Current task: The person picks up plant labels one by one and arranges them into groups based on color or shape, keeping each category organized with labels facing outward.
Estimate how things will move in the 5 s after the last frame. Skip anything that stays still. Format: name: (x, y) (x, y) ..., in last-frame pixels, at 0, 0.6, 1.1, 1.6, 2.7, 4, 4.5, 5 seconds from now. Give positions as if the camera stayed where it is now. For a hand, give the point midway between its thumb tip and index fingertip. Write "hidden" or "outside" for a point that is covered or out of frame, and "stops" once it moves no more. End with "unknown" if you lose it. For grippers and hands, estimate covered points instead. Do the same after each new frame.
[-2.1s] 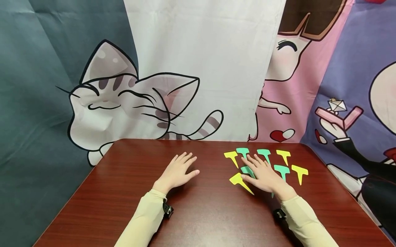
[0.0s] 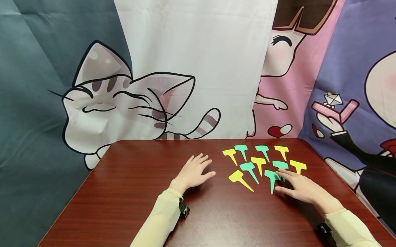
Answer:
yellow T-shaped plant label: (238, 178) (238, 178) (238, 178) (238, 178) (238, 178) (238, 178) (251, 189) (246, 191)
right hand: (276, 181) (284, 186) (286, 189) (288, 191) stops

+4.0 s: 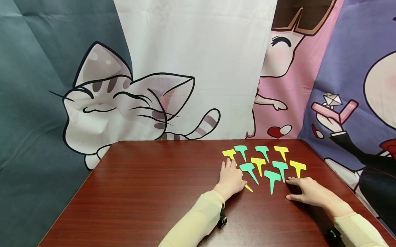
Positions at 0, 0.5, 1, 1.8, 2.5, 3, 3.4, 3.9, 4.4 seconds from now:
yellow T-shaped plant label: (246, 186) (250, 188) (245, 190) (243, 177) stops
left hand: (244, 181) (246, 181) (242, 179) (238, 177) (236, 177) (236, 179) (236, 180) (236, 181) (237, 183)

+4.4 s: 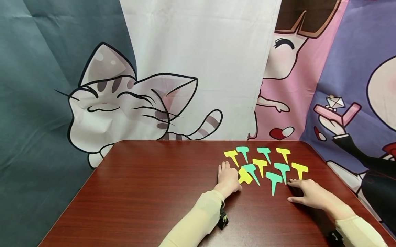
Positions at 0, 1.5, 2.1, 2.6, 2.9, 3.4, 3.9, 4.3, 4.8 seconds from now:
yellow T-shaped plant label: (244, 177) (247, 179) (247, 179) (241, 175) (236, 172) (225, 168) (212, 164) (204, 162) (193, 161)
left hand: (239, 184) (239, 188) (238, 188) (232, 184) (227, 182) (216, 178) (204, 174) (196, 171) (186, 169)

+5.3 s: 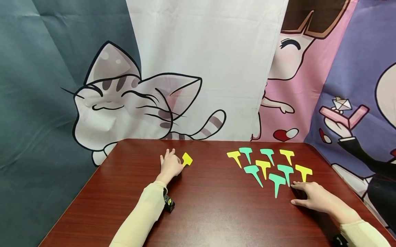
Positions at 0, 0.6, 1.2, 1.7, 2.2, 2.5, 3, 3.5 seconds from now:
yellow T-shaped plant label: (187, 160) (182, 160) (175, 159) (169, 159) (161, 159) (157, 160) (154, 159) (151, 158)
left hand: (180, 168) (174, 169) (166, 169) (158, 169) (151, 169) (147, 170) (144, 171) (144, 168)

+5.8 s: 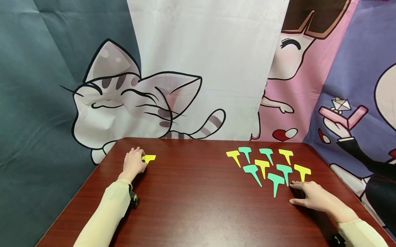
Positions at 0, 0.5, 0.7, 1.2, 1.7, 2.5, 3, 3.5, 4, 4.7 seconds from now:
right hand: (291, 196) (291, 196) (291, 196) (291, 197) (291, 196) (290, 197) (290, 195) (282, 188) (271, 180) (256, 172)

